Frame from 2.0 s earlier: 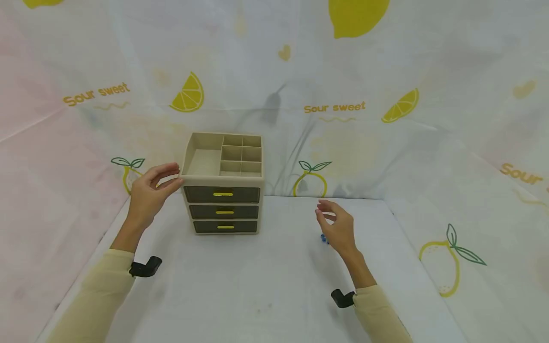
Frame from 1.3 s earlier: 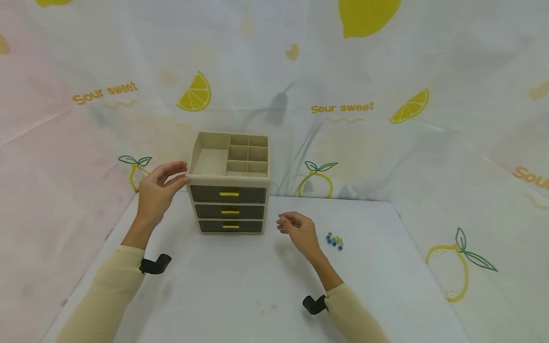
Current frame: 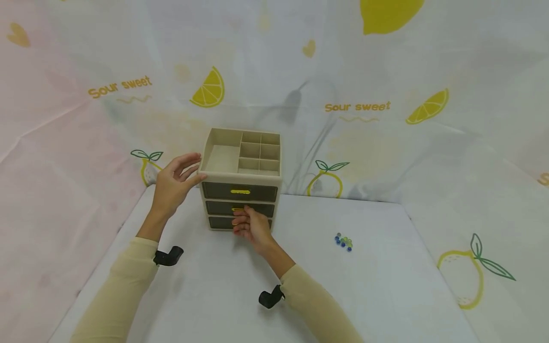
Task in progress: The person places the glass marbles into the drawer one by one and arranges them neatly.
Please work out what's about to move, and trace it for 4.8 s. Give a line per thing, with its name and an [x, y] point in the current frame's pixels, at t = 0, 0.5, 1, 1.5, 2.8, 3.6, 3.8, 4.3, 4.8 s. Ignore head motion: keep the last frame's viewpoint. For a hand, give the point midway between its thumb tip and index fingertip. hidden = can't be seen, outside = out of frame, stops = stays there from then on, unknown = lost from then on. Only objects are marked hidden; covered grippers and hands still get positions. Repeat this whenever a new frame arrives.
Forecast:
translucent gray drawer with yellow handle: [240, 210] [240, 210] [238, 215] [237, 219] [235, 232] [235, 238] stops
right hand: [233, 210] [232, 212] [232, 218] [231, 226] [228, 244] [227, 252] [227, 253] [227, 259] [277, 236]

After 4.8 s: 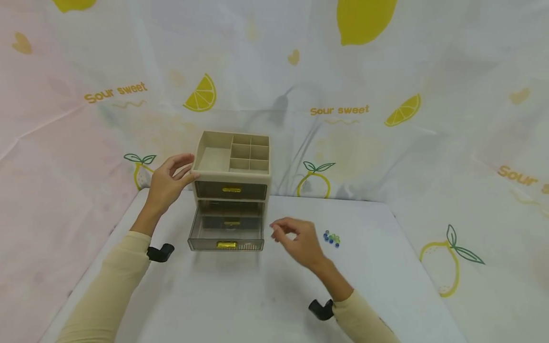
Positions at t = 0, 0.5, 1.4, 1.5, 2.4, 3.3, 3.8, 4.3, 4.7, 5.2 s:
pale green glass marble: [332, 235] hidden hidden hidden [327, 230] [325, 225] [305, 209] [278, 204] [252, 206] [216, 220]
right hand: [267, 229] [318, 208] [321, 227] [321, 228] [323, 230] [321, 224] [301, 209] [274, 204] [247, 206] [209, 221]

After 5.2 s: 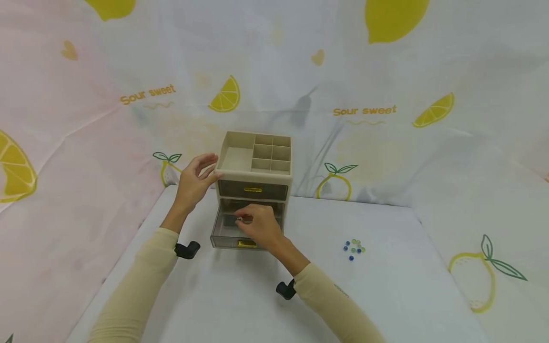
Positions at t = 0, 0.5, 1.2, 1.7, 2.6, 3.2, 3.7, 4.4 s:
pale green glass marble: [237, 218] [220, 225] [219, 231] [219, 232] hidden hidden hidden hidden
right hand: [230, 220] [213, 225] [213, 232] [214, 234] [214, 236] [234, 221] [299, 209] [343, 226]

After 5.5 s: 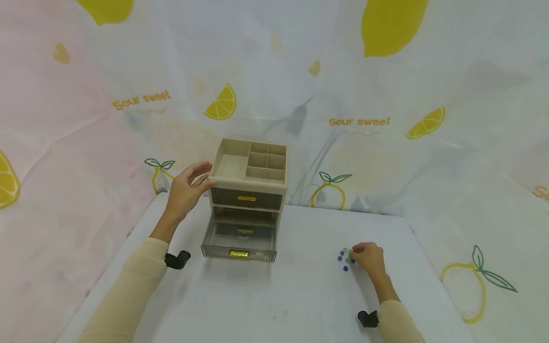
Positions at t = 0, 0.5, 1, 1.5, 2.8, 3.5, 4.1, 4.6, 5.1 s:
pale green glass marble: [352, 252] [352, 253] [353, 252] [353, 251] [315, 225] [285, 218] [257, 225] [237, 235] [220, 238]

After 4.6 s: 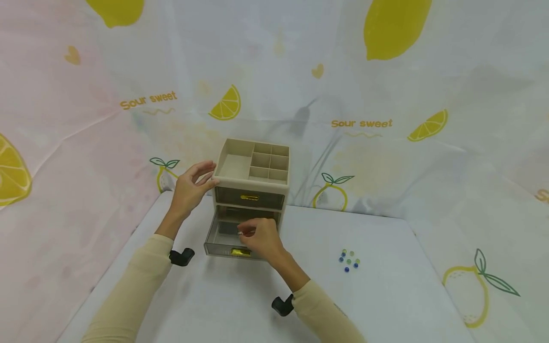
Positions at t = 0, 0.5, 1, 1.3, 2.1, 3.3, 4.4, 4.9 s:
pale green glass marble: [240, 232] [224, 235] [222, 239] [220, 241] [217, 241] hidden hidden hidden
right hand: [234, 233] [218, 235] [215, 239] [215, 242] [212, 245] [211, 242] [256, 210] [303, 215]

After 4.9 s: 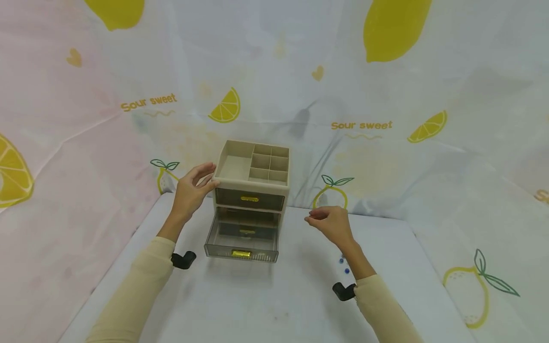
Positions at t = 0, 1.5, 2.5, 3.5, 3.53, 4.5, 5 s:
pale green glass marble: [357, 263] [357, 263] [359, 260] [360, 259] [360, 259] [343, 238] [318, 229]
right hand: [303, 217] [355, 256] [357, 260] [358, 260] [358, 260] [340, 239] [314, 230]

